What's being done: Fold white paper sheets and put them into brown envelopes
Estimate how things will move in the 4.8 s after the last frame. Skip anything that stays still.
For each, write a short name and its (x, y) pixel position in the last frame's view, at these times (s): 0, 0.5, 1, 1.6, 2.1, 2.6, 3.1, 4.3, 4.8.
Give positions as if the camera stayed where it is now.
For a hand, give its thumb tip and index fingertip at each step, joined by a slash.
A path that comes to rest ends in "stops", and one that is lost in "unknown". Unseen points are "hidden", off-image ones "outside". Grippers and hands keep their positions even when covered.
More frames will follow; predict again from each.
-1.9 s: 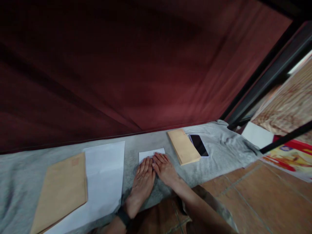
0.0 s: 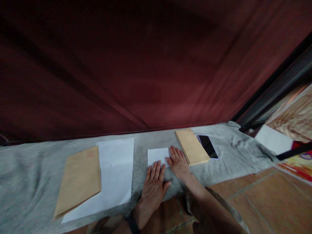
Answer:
left hand: (168, 183)/(165, 167) (165, 180)/(159, 167) (168, 183)/(164, 167) (159, 178)/(154, 164) (158, 167)/(154, 155) (159, 163)/(155, 152) (158, 163)/(154, 152) (158, 165)/(152, 154) (161, 179)/(161, 166)

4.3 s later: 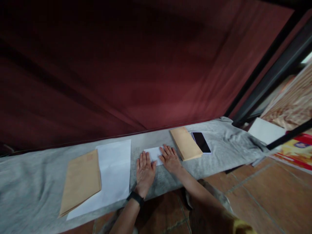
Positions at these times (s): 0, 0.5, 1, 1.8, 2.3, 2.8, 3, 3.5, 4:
left hand: (153, 163)/(148, 153) (157, 175)/(156, 164) (158, 177)/(158, 164) (157, 177)/(155, 163) (155, 177)/(155, 164) (157, 176)/(155, 163) (155, 177)/(151, 164) (155, 178)/(149, 165) (153, 164)/(151, 155)
right hand: (160, 157)/(160, 148) (161, 156)/(161, 148) (160, 155)/(161, 147) (160, 158)/(160, 149) (156, 169)/(154, 160) (157, 169)/(155, 160) (162, 167)/(161, 158) (156, 161)/(156, 153) (158, 161)/(157, 152)

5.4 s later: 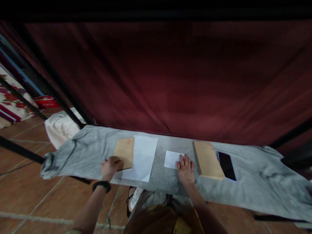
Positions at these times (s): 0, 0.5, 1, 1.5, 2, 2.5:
brown envelope: (123, 153) (126, 153) (153, 158) (154, 167) (165, 172) (165, 175)
left hand: (122, 160)/(115, 158) (122, 158)/(124, 155) (156, 169)/(154, 166) (166, 179)/(163, 177) (167, 186)/(169, 161) (165, 186)/(172, 165)

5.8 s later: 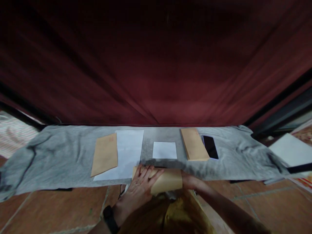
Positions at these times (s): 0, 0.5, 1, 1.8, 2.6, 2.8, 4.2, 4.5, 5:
folded white paper sheet: (165, 150) (165, 150) (165, 150) (165, 150) (165, 150) (165, 151) (164, 150) (169, 147) (173, 149)
brown envelope: (157, 180) (137, 167) (125, 167) (126, 169) (127, 170) (124, 172) (129, 173) (129, 172) (130, 169)
left hand: (148, 189)/(161, 171) (130, 175)/(136, 156) (122, 176)/(120, 158) (123, 178)/(120, 160) (125, 180)/(121, 161) (121, 182)/(118, 163) (125, 183)/(120, 165) (126, 182)/(121, 165) (128, 179)/(121, 163)

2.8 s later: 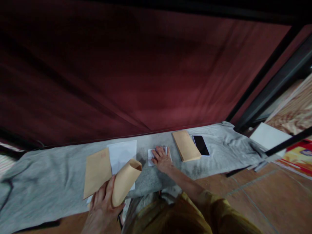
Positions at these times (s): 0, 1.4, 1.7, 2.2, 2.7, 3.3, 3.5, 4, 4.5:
folded white paper sheet: (160, 157) (159, 156) (162, 152) (166, 153) (166, 161) stops
brown envelope: (120, 186) (125, 186) (126, 185) (126, 182) (124, 184) (128, 184) (127, 185) hidden hidden
left hand: (118, 198)/(113, 177) (122, 198)/(115, 180) (123, 197)/(116, 179) (125, 193)/(116, 177) (124, 195)/(114, 179) (129, 194)/(118, 177) (129, 194)/(117, 178) unknown
right hand: (152, 160)/(152, 151) (167, 155)/(166, 151) (170, 152)/(169, 153) (177, 153)/(175, 154) (174, 162)/(173, 153) (153, 168)/(153, 159) (156, 164)/(156, 157) (157, 164)/(161, 153) (169, 162)/(174, 152)

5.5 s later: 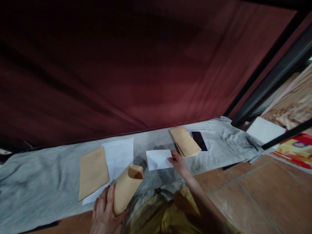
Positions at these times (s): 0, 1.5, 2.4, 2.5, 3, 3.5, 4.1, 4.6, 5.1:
folded white paper sheet: (160, 159) (154, 175) (155, 169) (155, 168) (159, 168) hidden hidden hidden hidden
brown envelope: (123, 191) (132, 188) (141, 183) (141, 181) (144, 179) (145, 158) (156, 149) (156, 153) (155, 153)
left hand: (122, 203)/(112, 186) (131, 198)/(125, 182) (138, 190)/(135, 176) (139, 189)/(135, 175) (138, 191)/(139, 173) (135, 176)/(127, 160) (158, 171)/(154, 169) (154, 172)/(150, 169) (153, 172)/(149, 168)
right hand: (169, 159)/(169, 158) (164, 168)/(160, 169) (160, 172)/(156, 173) (161, 172)/(156, 173) (165, 171)/(162, 168) (165, 166)/(165, 166) (161, 166)/(163, 166) (158, 167)/(158, 168) (160, 170)/(161, 169)

